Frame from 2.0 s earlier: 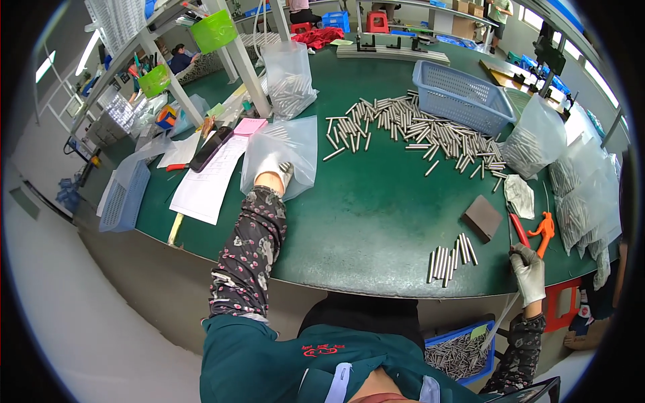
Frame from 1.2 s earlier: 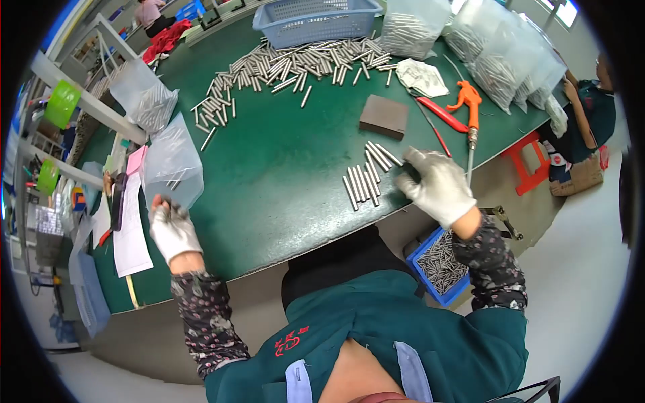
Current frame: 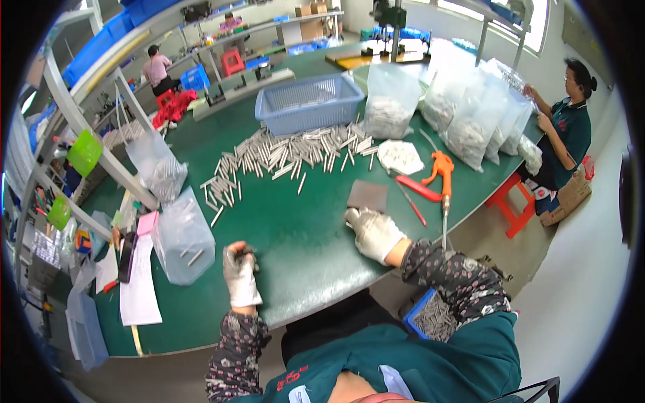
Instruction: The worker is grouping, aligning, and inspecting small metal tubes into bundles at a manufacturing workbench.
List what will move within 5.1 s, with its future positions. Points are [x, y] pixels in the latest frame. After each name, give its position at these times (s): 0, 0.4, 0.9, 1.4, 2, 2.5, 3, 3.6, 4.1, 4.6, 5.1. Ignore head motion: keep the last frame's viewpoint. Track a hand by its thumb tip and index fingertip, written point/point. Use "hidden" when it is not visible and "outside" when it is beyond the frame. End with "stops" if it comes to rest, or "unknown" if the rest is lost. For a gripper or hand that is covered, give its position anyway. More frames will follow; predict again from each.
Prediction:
small bunch of metal tubes: [355, 219] [430, 131] hidden hidden hidden hidden hidden hidden hidden hidden hidden
blue perforated plastic basket: [308, 103] [308, 103] [308, 103] [308, 103] [308, 103] [308, 103] [308, 103] [308, 103] [308, 102] [302, 89] [290, 153]
bundle of metal tubes: [310, 103] [310, 103] [310, 103] [310, 103] [310, 103] [310, 103] [310, 103] [310, 103] [302, 104] [298, 92] [294, 196]
left hand: [250, 255]/[243, 244] [249, 256]/[241, 249] [258, 272]/[252, 266] [258, 263]/[251, 255] [263, 262]/[257, 252] [269, 270]/[264, 258] [279, 263]/[274, 248] [322, 218]/[305, 179] [319, 216]/[304, 181] [317, 211]/[299, 178] [270, 232]/[272, 220]
right hand: [361, 228]/[352, 218] [424, 129]/[425, 120] [423, 70]/[424, 76] [385, 143]/[386, 116] [387, 165]/[387, 148] [347, 141]/[358, 129] [321, 170]/[328, 152] [338, 133]/[337, 130] [340, 114]/[340, 104] [360, 109]/[353, 99] [374, 158]/[365, 148]

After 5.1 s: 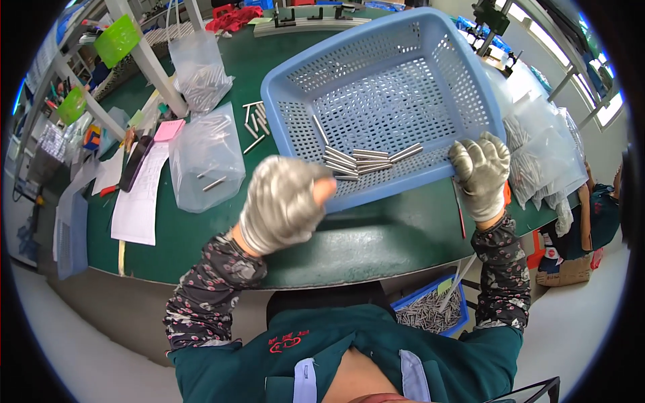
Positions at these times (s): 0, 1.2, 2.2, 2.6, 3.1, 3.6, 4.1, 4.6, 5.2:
blue perforated plastic basket: [378, 113] [368, 139] [372, 140] [365, 145] [383, 137] [386, 123] [387, 36] [390, 48] [392, 55]
bundle of metal tubes: [361, 160] [352, 189] [342, 196] [340, 203] [333, 186] [344, 177] [294, 186] [295, 188] [320, 195]
left hand: [324, 193]/[337, 182] [340, 206]/[335, 184] [338, 202]/[339, 194] [336, 215]/[342, 203] [328, 181]/[337, 177] [337, 176]/[342, 170] [296, 174]/[293, 169] [304, 180]/[297, 172] [330, 189]/[334, 173]
right hand: [458, 159]/[455, 145] [440, 180]/[434, 163] [440, 181]/[435, 163] [440, 184]/[435, 166] [448, 181]/[443, 163] [451, 165]/[447, 150] [417, 63]/[421, 57] [411, 68]/[415, 60] [316, 218]/[319, 168]

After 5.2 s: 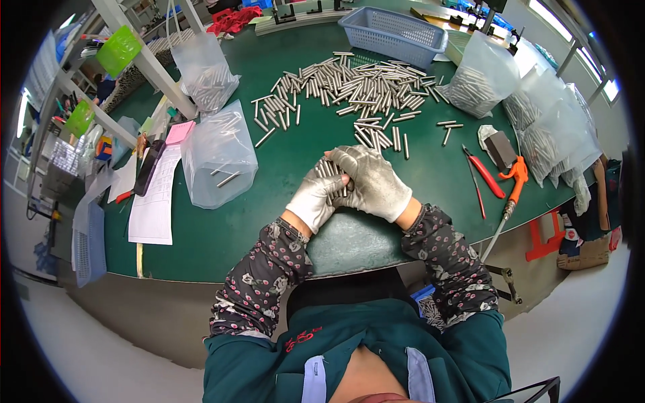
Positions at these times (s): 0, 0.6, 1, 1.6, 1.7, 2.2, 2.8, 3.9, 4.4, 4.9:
bundle of metal tubes: [334, 180] [330, 184] [331, 173] [336, 175] [336, 177] [339, 185] [340, 188] [325, 168] [330, 172] [337, 175]
left hand: [342, 174]/[346, 157] [347, 182]/[351, 165] [345, 186]/[340, 165] [347, 191]/[343, 167] [348, 193]/[343, 167] [345, 200]/[343, 162] [349, 205]/[351, 165] [324, 166]/[335, 160] [346, 182]/[341, 162] [351, 190]/[345, 159]
right hand: [330, 204]/[330, 153] [327, 213]/[320, 156] [349, 179]/[347, 164] [350, 176]/[345, 166] [350, 179]/[343, 168] [352, 184]/[335, 160] [348, 185]/[335, 167] [344, 194]/[332, 185] [345, 184]/[346, 156] [356, 177]/[352, 160]

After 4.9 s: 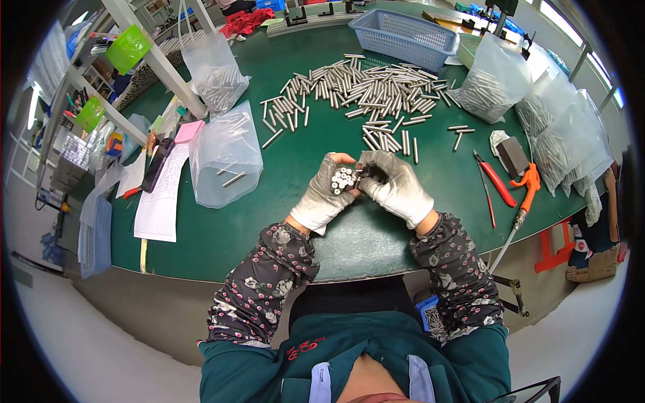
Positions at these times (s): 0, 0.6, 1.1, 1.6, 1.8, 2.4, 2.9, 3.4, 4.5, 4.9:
bundle of metal tubes: [344, 178] [342, 179] [342, 180] [343, 182] [343, 180] [348, 177] [332, 177] [337, 174] [330, 173] [329, 173]
left hand: [358, 194]/[353, 162] [365, 198]/[354, 155] [368, 201]/[359, 155] [367, 198]/[357, 149] [365, 201]/[345, 139] [358, 193]/[350, 144] [331, 161]/[340, 157] [352, 186]/[344, 145] [362, 198]/[337, 138] [364, 194]/[339, 131]
right hand: [363, 181]/[359, 163] [355, 187]/[356, 169] [359, 180]/[358, 170] [354, 177]/[345, 162] [354, 176]/[344, 161] [364, 150]/[357, 141] [359, 194]/[346, 177] [372, 177]/[362, 169] [345, 184]/[337, 177] [345, 184]/[339, 179]

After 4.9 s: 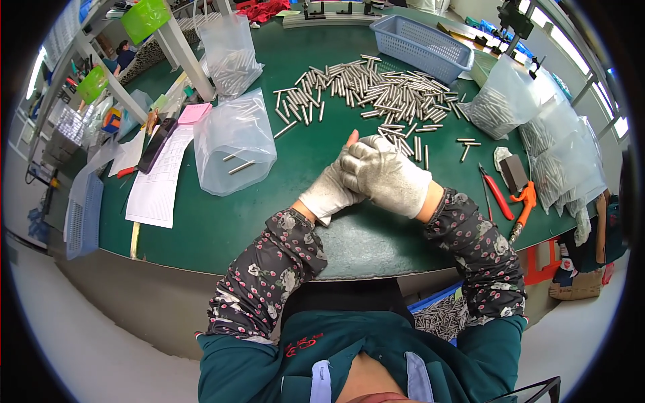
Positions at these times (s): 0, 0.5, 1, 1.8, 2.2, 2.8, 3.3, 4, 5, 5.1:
bundle of metal tubes: [342, 170] [341, 170] [340, 169] [352, 170] [338, 175] [354, 193] [354, 191] [348, 185] [357, 179] [356, 176]
left hand: [374, 194]/[355, 129] [372, 199]/[355, 132] [352, 162]/[351, 144] [360, 182]/[356, 149] [353, 168]/[345, 143] [368, 185]/[369, 166] [365, 182]/[366, 167] [372, 196]/[374, 176] [369, 189]/[365, 167] [369, 186]/[364, 165]
right hand: [359, 183]/[353, 177] [363, 183]/[350, 174] [373, 162]/[378, 151] [367, 191]/[370, 180] [353, 203]/[361, 152] [351, 214]/[350, 156] [353, 215]/[349, 157] [349, 211]/[346, 164] [371, 168]/[350, 163] [372, 166]/[350, 162]

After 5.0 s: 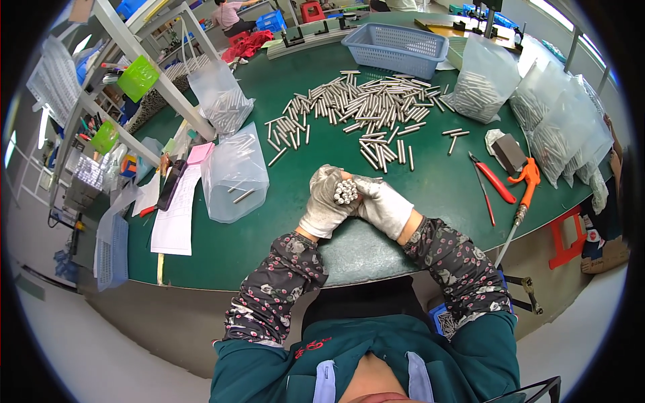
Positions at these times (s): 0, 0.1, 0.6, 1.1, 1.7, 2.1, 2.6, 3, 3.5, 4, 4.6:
bundle of metal tubes: [345, 191] [344, 189] [328, 177] [337, 191] [353, 201] [351, 200] [353, 197] stops
thin red-handled metal file: [485, 195] [485, 195] [485, 195] [485, 195] [481, 179] [468, 199] [374, 211] [374, 193] [367, 187] [379, 203] [375, 182]
left hand: [360, 199]/[350, 179] [360, 196]/[351, 177] [345, 182]/[336, 173] [346, 190]/[350, 176] [366, 213]/[360, 189] [363, 214]/[360, 196] [365, 213]/[362, 189] stops
right hand: [355, 179]/[336, 178] [355, 177]/[336, 177] [386, 194]/[389, 174] [344, 215]/[341, 168] [491, 198]/[493, 196] [477, 215]/[472, 197] [397, 252]/[382, 220] [391, 234]/[381, 204] [390, 226]/[376, 199] [402, 240]/[387, 212] [392, 219]/[381, 194]

